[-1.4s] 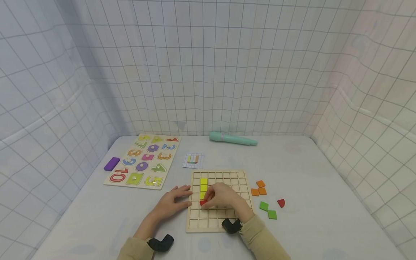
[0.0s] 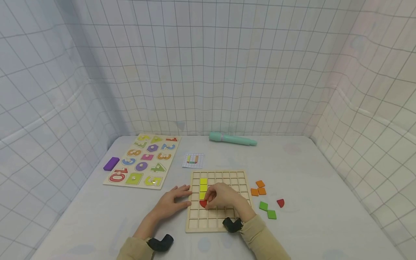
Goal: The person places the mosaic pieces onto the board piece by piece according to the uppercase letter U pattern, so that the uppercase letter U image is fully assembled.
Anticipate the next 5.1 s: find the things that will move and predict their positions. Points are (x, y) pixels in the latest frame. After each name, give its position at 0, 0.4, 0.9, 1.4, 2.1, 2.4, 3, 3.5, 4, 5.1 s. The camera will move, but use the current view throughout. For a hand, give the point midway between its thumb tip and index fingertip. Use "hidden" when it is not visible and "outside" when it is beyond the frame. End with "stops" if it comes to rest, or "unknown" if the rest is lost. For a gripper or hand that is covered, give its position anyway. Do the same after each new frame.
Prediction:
green square mosaic piece: (263, 206) (263, 206) (263, 206) (263, 206) (263, 206) (263, 206) (263, 206) (263, 206) (263, 205) (247, 196)
right hand: (199, 204) (204, 200) (231, 183) (250, 194) (253, 200) (253, 202) (254, 204) (254, 206) (255, 205) (240, 196)

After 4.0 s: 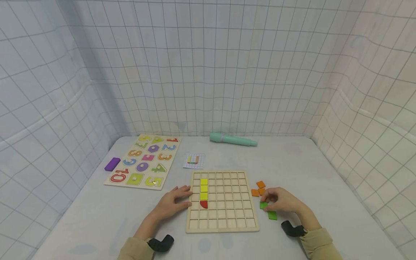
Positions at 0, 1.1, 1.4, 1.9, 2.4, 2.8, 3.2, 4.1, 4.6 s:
green square mosaic piece: (263, 205) (247, 196) (232, 196) (215, 200) (212, 203) stops
right hand: (256, 205) (240, 196) (225, 196) (207, 200) (203, 203) (204, 203) (204, 203) (225, 194) (246, 195)

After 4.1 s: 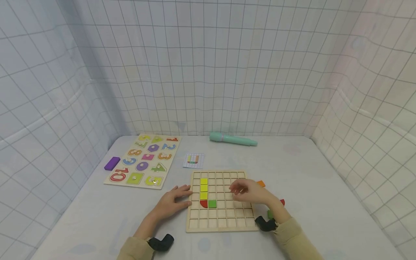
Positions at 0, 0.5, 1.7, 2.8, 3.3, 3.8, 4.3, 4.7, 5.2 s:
green square mosaic piece: (270, 214) (270, 214) (270, 214) (272, 214) (272, 214) (272, 214) (267, 210) (266, 207) (252, 199)
right hand: (225, 194) (245, 195) (261, 208) (265, 212) (265, 213) (265, 213) (262, 210) (261, 207) (246, 199)

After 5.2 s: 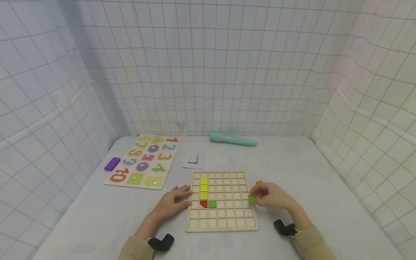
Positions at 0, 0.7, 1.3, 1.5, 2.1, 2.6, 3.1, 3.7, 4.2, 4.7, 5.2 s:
green square mosaic piece: (252, 199) (224, 200) (220, 203) stops
right hand: (246, 199) (218, 200) (214, 203) (213, 203) (225, 193) (242, 184) (256, 183) (262, 184) (266, 188) (268, 192) (271, 197)

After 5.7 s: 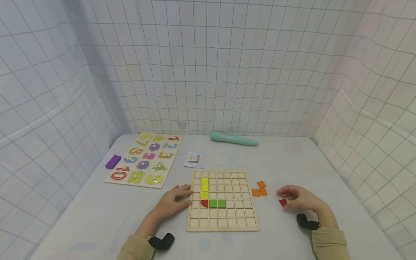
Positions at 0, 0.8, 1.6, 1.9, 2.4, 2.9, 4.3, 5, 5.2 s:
red quarter-circle mosaic piece: (283, 202) (282, 199) (274, 197) (268, 193) (252, 191) (235, 193) (230, 203) stops
right hand: (274, 200) (271, 199) (264, 197) (259, 193) (241, 192) (225, 194) (224, 197) (244, 183) (248, 184)

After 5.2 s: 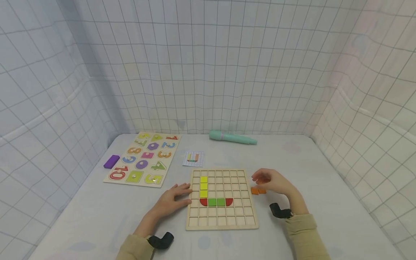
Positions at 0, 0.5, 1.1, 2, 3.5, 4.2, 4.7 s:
orange square mosaic piece: (255, 191) (255, 191) (255, 191) (255, 191) (250, 186) (235, 187) (230, 192)
right hand: (247, 182) (248, 186) (249, 187) (249, 190) (244, 186) (230, 186) (224, 191)

